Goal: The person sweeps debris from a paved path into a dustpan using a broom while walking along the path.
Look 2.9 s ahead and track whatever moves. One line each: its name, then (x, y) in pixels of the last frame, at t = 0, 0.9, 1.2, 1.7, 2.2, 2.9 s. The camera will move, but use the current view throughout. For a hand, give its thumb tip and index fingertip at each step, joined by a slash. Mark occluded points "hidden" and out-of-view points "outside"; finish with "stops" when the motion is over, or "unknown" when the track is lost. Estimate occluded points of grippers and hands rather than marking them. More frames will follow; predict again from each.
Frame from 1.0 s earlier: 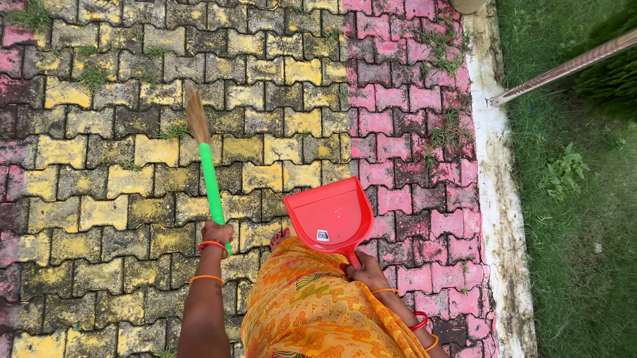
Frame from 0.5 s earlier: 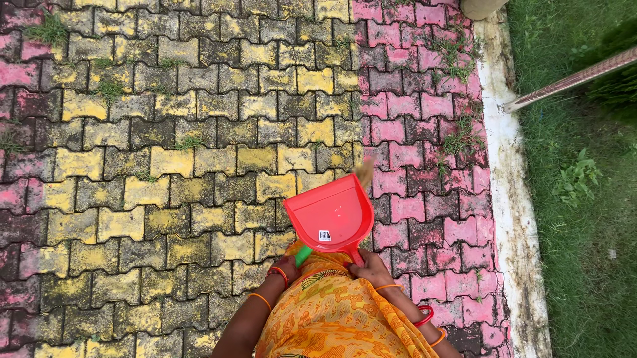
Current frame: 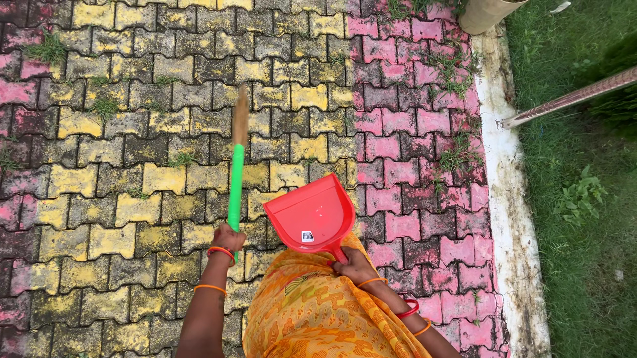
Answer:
straw broom with green handle: (237, 171) (299, 152) (248, 132) (337, 147) (213, 73) (301, 115)
red plastic dustpan: (313, 217) (342, 160) (353, 152) (332, 126) (321, 111) (302, 93)
left hand: (242, 237)/(235, 236) (267, 229)/(259, 227) (275, 186)/(271, 189) (307, 187)/(293, 184) (228, 123)/(223, 124) (268, 151)/(258, 148)
right hand: (331, 263)/(331, 257) (366, 204)/(364, 198) (372, 195)/(369, 191) (348, 167)/(348, 165) (331, 152)/(332, 152) (315, 129)/(317, 129)

